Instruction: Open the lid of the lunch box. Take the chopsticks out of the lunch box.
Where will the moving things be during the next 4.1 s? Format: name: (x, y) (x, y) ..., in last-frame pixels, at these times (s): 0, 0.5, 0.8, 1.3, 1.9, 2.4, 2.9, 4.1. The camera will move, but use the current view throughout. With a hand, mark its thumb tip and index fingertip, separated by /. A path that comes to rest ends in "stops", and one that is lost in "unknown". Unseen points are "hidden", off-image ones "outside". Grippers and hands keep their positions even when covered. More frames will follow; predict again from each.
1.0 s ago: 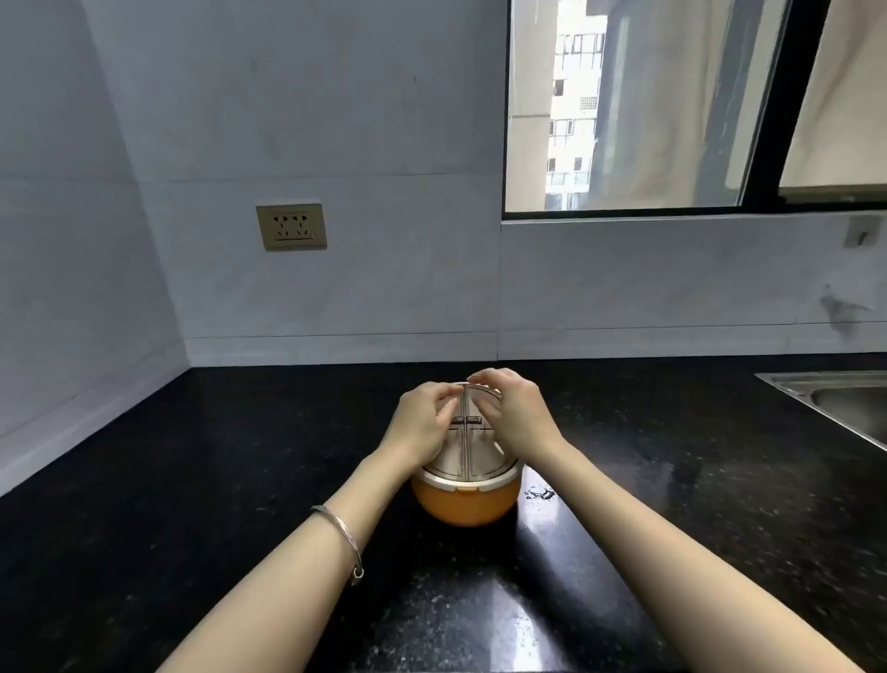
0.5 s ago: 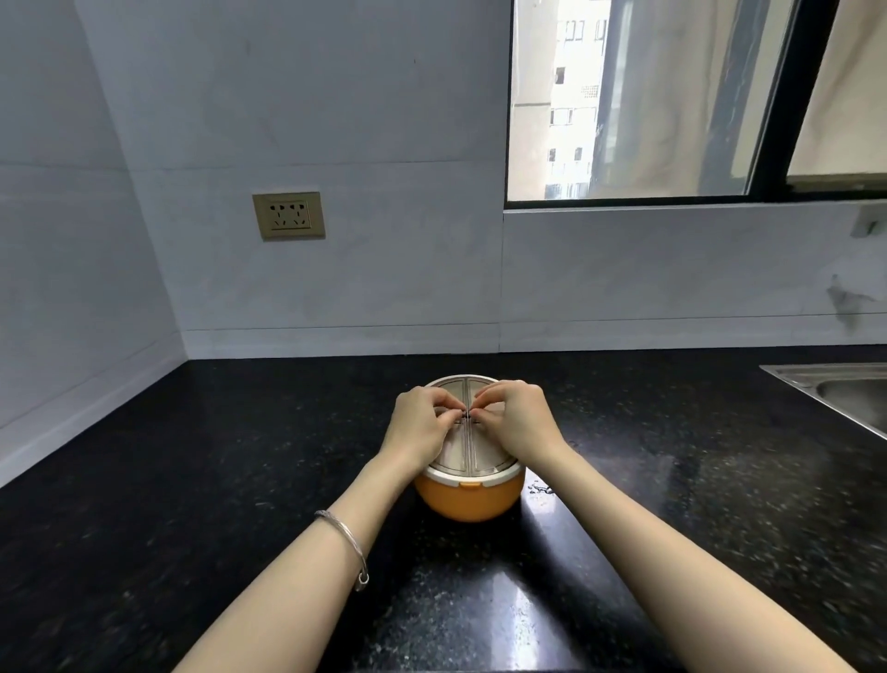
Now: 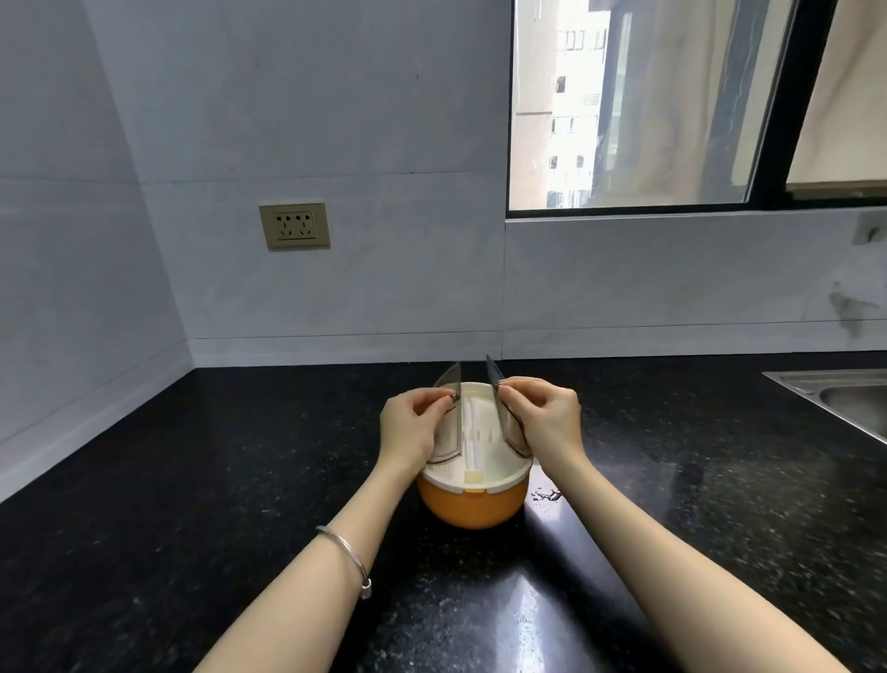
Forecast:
translucent lunch box lid flap: (446, 413) (414, 406) (415, 406) (414, 413) (426, 415) (440, 418) stops
translucent lunch box lid flap: (506, 409) (534, 405) stops
pair of white chopsticks: (471, 434) (471, 434) (471, 434) (471, 434) (471, 434) (473, 432) (475, 429) (442, 359)
left hand: (447, 396)/(452, 391) (406, 395)/(406, 386) (403, 393)/(405, 385) (424, 387)/(410, 383) (477, 377)/(473, 377) (465, 434)/(454, 420) (479, 431)/(473, 438) (451, 361)/(451, 379)
right hand: (503, 388)/(498, 384) (538, 385)/(535, 381) (537, 387)/(533, 383) (524, 379)/(530, 386) (527, 378)/(528, 381) (528, 376)/(528, 383) (528, 377)/(529, 384) (519, 377)/(521, 384)

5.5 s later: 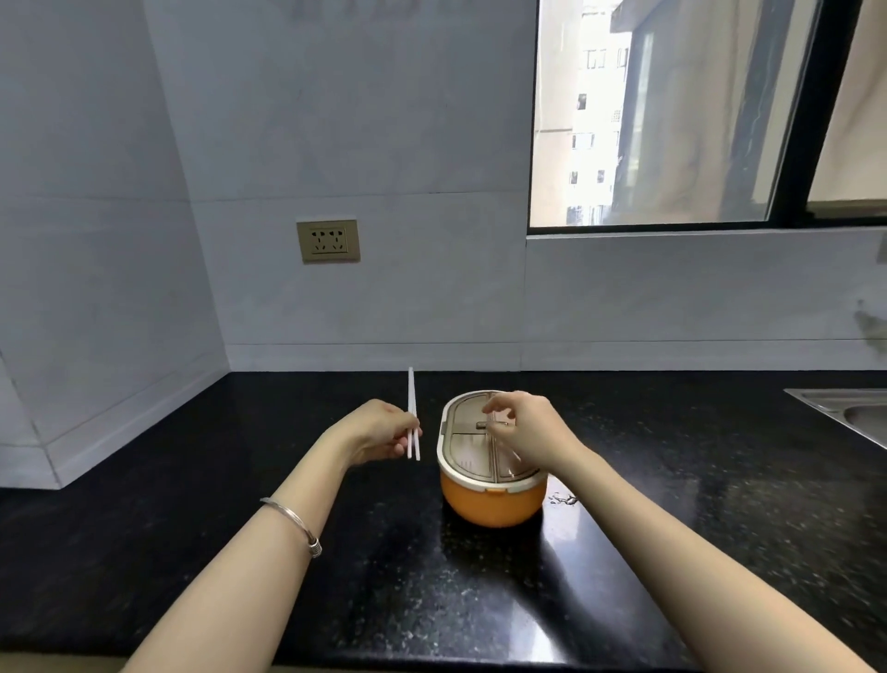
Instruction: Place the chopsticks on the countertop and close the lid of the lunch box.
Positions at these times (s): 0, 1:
pair of white chopsticks: (413, 413) (415, 467)
left hand: (414, 426)/(422, 439) (424, 474)/(401, 465)

